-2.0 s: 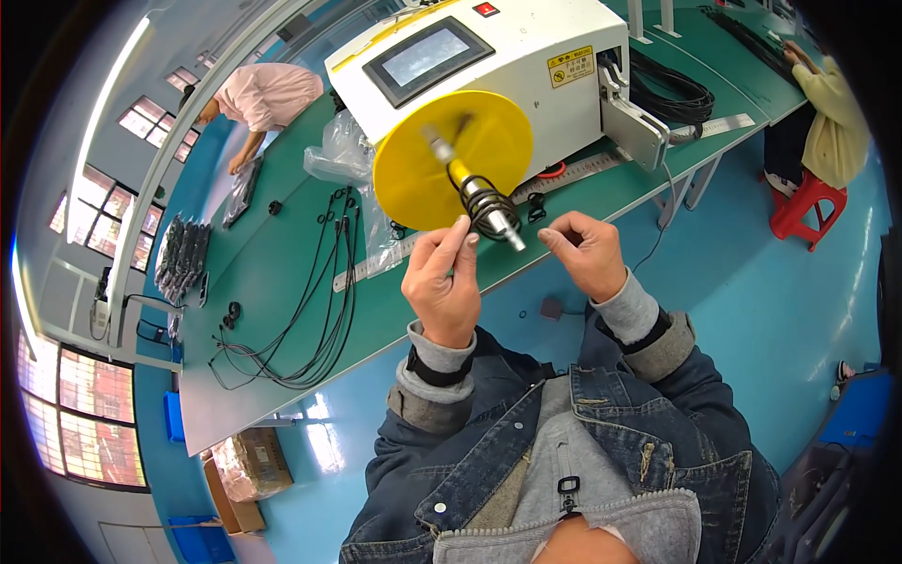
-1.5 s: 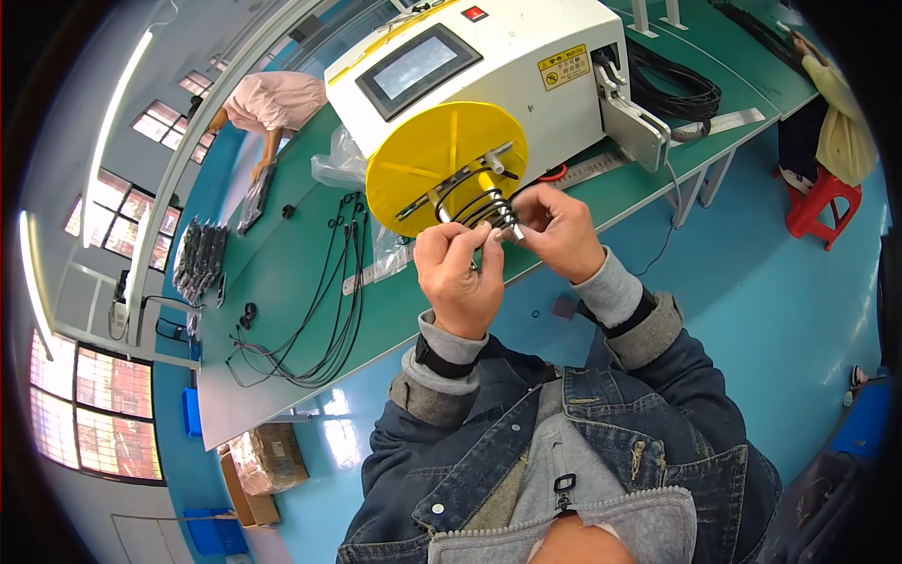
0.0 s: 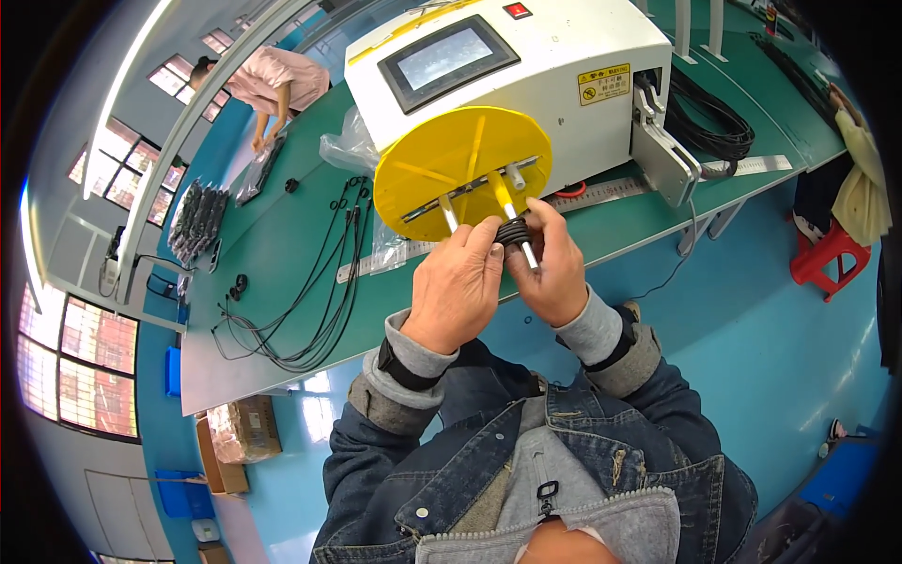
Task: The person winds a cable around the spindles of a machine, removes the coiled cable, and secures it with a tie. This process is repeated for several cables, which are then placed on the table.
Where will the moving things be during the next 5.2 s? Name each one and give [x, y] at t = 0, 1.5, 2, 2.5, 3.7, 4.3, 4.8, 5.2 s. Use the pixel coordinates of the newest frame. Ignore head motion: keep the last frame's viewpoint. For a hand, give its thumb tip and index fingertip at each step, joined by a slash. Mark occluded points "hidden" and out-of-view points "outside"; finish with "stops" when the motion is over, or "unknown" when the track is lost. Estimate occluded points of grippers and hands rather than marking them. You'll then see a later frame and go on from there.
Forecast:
black cable: [510, 231] [487, 232] [525, 325] [506, 340] [485, 248] [474, 247] [465, 254] [476, 286]
black rubber band: hidden hidden hidden hidden [558, 231] [545, 222] [493, 262] [505, 327]
left hand: [496, 250]/[496, 227] [499, 259]/[493, 238] [542, 370]/[535, 351] [532, 363]/[524, 362] [519, 259]/[504, 248] [496, 257]/[489, 251] [494, 268]/[488, 255] [500, 310]/[494, 293]
right hand: [507, 245]/[520, 219] [488, 238]/[509, 204] [523, 332]/[544, 302] [552, 293]/[546, 273] [562, 222]/[563, 224] [547, 222]/[545, 229] [501, 256]/[499, 264] [513, 321]/[499, 319]

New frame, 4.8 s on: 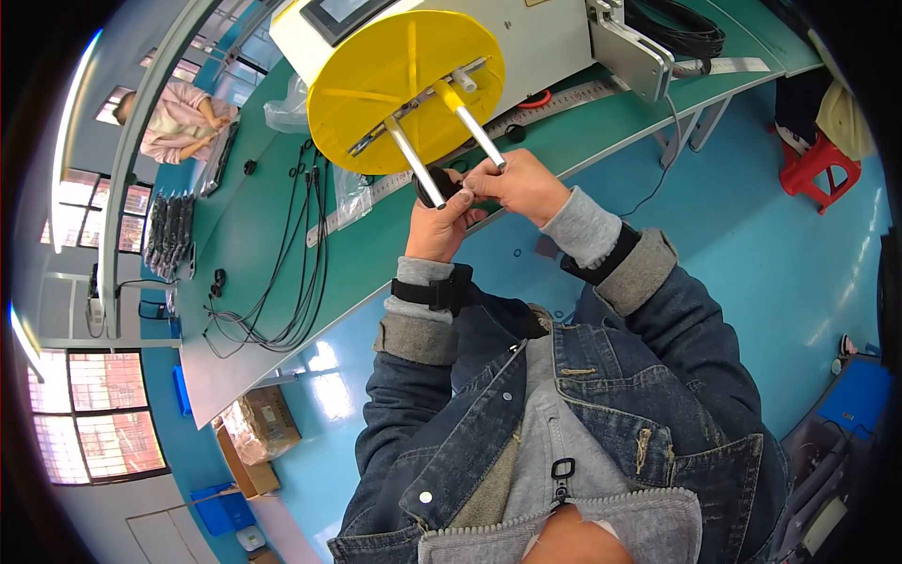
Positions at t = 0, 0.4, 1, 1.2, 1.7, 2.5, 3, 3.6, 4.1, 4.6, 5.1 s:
black cable: [434, 186] [450, 216] [485, 256] [447, 245] [467, 263] [213, 163] hidden hidden hidden hidden hidden
black rubber band: [462, 185] [488, 251] [476, 261] [451, 252] hidden hidden hidden hidden hidden hidden hidden
clear plastic bag of bands: [287, 111] [287, 111] [287, 111] [287, 111] [287, 111] [287, 111] [317, 89] [278, 98] [273, 105] [253, 101] [323, 88]
left hand: [465, 191]/[456, 179] [479, 234]/[470, 217] [502, 274]/[488, 232] [440, 271]/[471, 239] [443, 228]/[478, 228] [281, 134]/[286, 134] [311, 113]/[310, 119] [249, 106]/[262, 107] [299, 132]/[307, 138] [272, 99]/[275, 90] [361, 69]/[357, 58]
right hand: [470, 175]/[470, 185] [494, 242]/[480, 244] [486, 277]/[462, 232] [470, 273]/[466, 231] [466, 303]/[431, 223] [473, 237]/[470, 212] [475, 248]/[479, 223] [471, 252]/[476, 226] [472, 246]/[477, 220] [472, 239]/[474, 215] [475, 254]/[479, 230]

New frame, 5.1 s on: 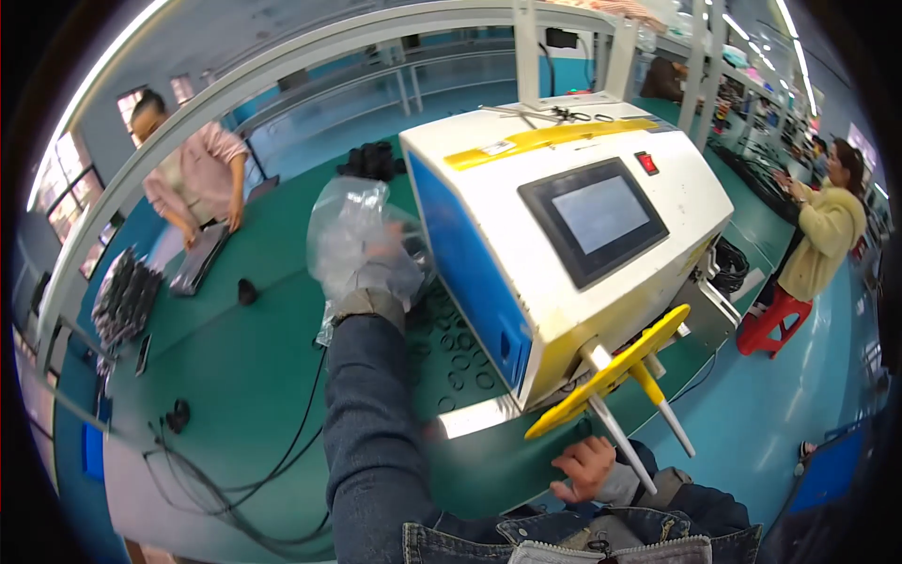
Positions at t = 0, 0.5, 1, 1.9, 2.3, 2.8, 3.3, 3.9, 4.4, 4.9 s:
clear plastic bag of bands: [366, 247] [364, 239] [339, 222] [356, 286] [367, 283] [360, 307] [385, 339] stops
handful of black rubber bands: hidden hidden hidden hidden [352, 327] [324, 337] [441, 444] [570, 389] [571, 397] [556, 408]
left hand: [402, 234]/[401, 219] [379, 237]/[373, 227] [384, 203]/[373, 201] [352, 278]/[337, 275] [333, 323]/[332, 311] [304, 342]/[311, 338] [431, 435]/[433, 433] [561, 403]/[550, 398] [538, 420]/[526, 396] [519, 413]/[515, 402]
right hand: [551, 487]/[556, 466] [548, 495]/[550, 470] [550, 496]/[551, 472] [420, 415]/[403, 368] [391, 310]/[388, 286] [403, 364]/[403, 342] [529, 465]/[524, 445] [593, 376]/[590, 357] [605, 376]/[600, 353] [582, 379]/[579, 364]

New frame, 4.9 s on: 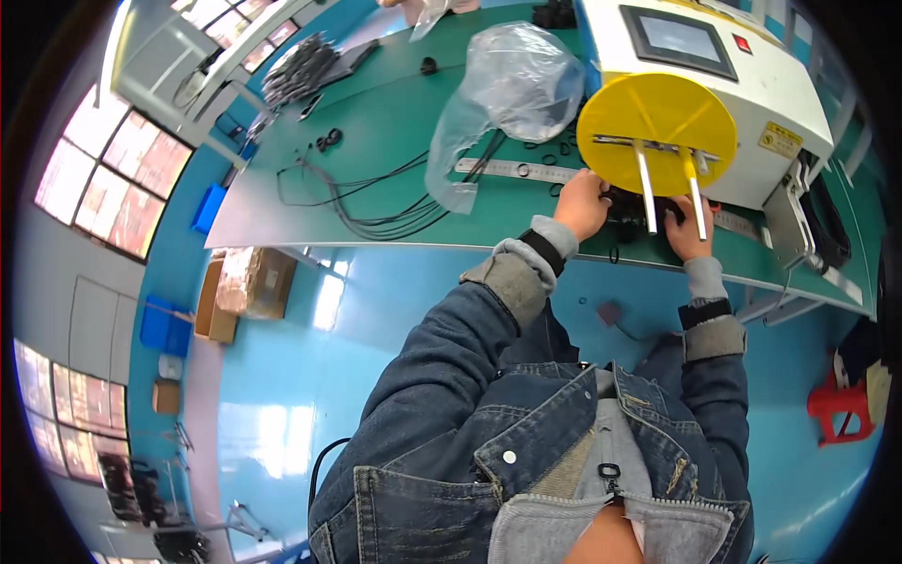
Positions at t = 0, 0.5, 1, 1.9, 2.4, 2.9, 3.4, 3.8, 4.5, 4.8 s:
clear plastic bag of bands: [519, 82] [521, 78] [533, 10] hidden hidden [557, 27] stops
small black cable coil: [334, 137] [334, 137] [334, 137] [334, 137] [334, 137] [334, 137] [334, 137] [359, 93] stops
left hand: [601, 195]/[603, 187] [549, 144]/[515, 107] [537, 19]/[531, 9] [550, 206]/[546, 187] [595, 205]/[592, 197] [387, 192]/[387, 194] [340, 165]/[322, 173] [373, 102]/[375, 99] [440, 202]/[440, 201] [358, 114]/[361, 117]
right hand: [666, 213]/[668, 198] [670, 212]/[675, 199] [678, 235]/[690, 218] [712, 205]/[718, 191] [686, 204]/[689, 205] [706, 214]/[708, 207] [750, 259]/[762, 246] [785, 316]/[796, 303] [752, 222]/[756, 216] [731, 195]/[735, 200]

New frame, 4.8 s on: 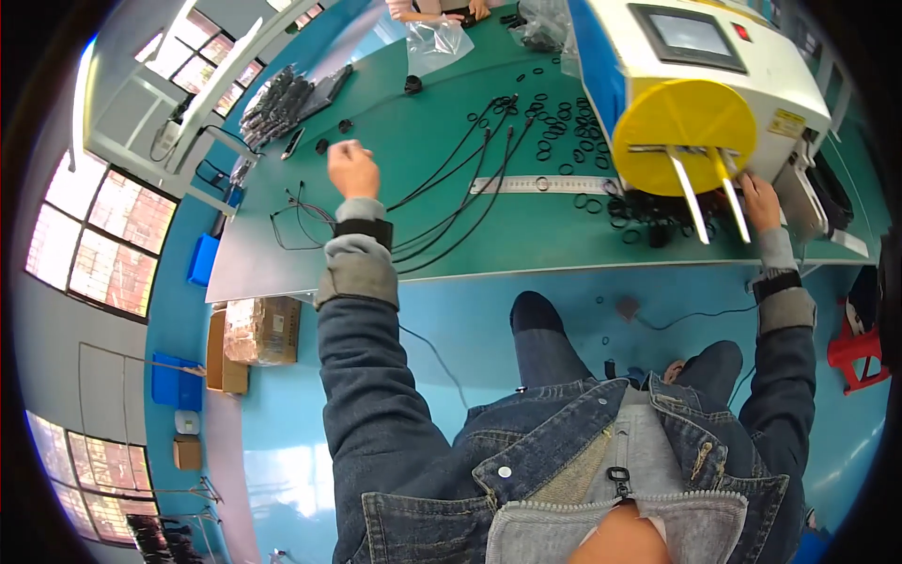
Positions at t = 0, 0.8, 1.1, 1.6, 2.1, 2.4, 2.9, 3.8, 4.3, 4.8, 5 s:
black cable: [402, 261] [493, 282] [532, 332] [650, 212] [641, 166] [651, 152] [651, 158] [685, 182] [677, 185] [677, 193] [677, 193]
left hand: [361, 144]/[363, 147] [501, 297]/[513, 280] [600, 321]/[613, 304] [701, 224]/[701, 212] [669, 171]/[666, 164] [672, 162]/[669, 158] [652, 172]/[649, 163] [693, 209]/[695, 192] [712, 226]/[713, 212] [703, 214]/[695, 157] [704, 212]/[692, 168]
right hand: [743, 179]/[746, 182] [641, 361]/[639, 306] [689, 325]/[681, 304] [767, 243]/[772, 225] [718, 192]/[724, 188] [713, 178]/[718, 178] [747, 244]/[748, 242] [730, 250]/[731, 247] [716, 226]/[720, 229] [699, 219]/[723, 164] [701, 220]/[712, 172]

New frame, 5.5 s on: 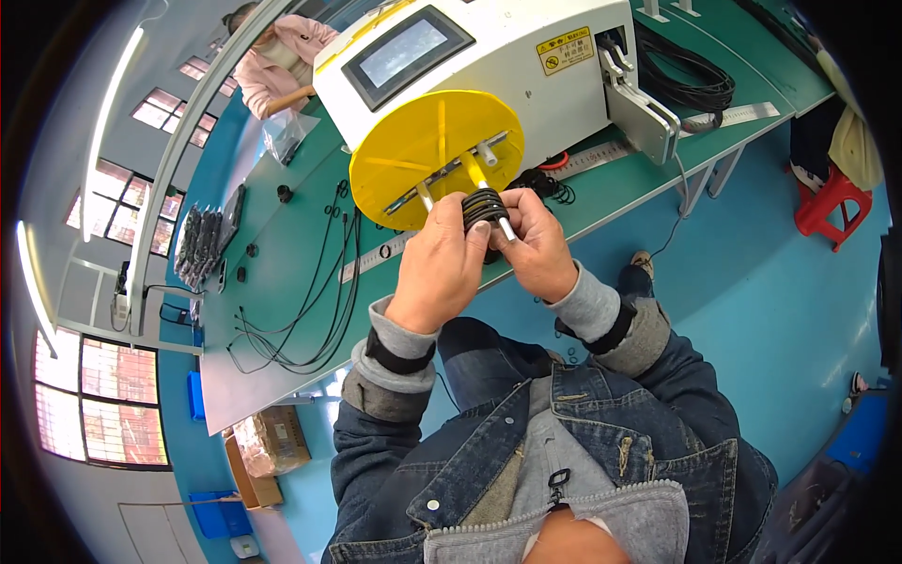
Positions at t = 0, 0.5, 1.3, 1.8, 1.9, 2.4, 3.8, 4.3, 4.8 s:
black cable: [482, 209] [481, 208] [495, 206] [485, 209] [484, 210] [481, 209] [513, 324] [510, 323] [461, 318]
left hand: [477, 228]/[461, 201] [484, 229]/[472, 207] [476, 234]/[463, 223] [477, 227]/[479, 220] [473, 228]/[474, 228] [490, 230]/[463, 227] [534, 331]/[522, 345] [522, 349]/[516, 349] [486, 328]/[486, 318]
right hand: [489, 227]/[492, 207] [485, 222]/[488, 207] [485, 219]/[497, 197] [488, 211]/[489, 208] [488, 212]/[488, 210] [488, 209]/[487, 205] [524, 314]/[523, 295] [516, 324]/[511, 307] [469, 272]/[467, 264]

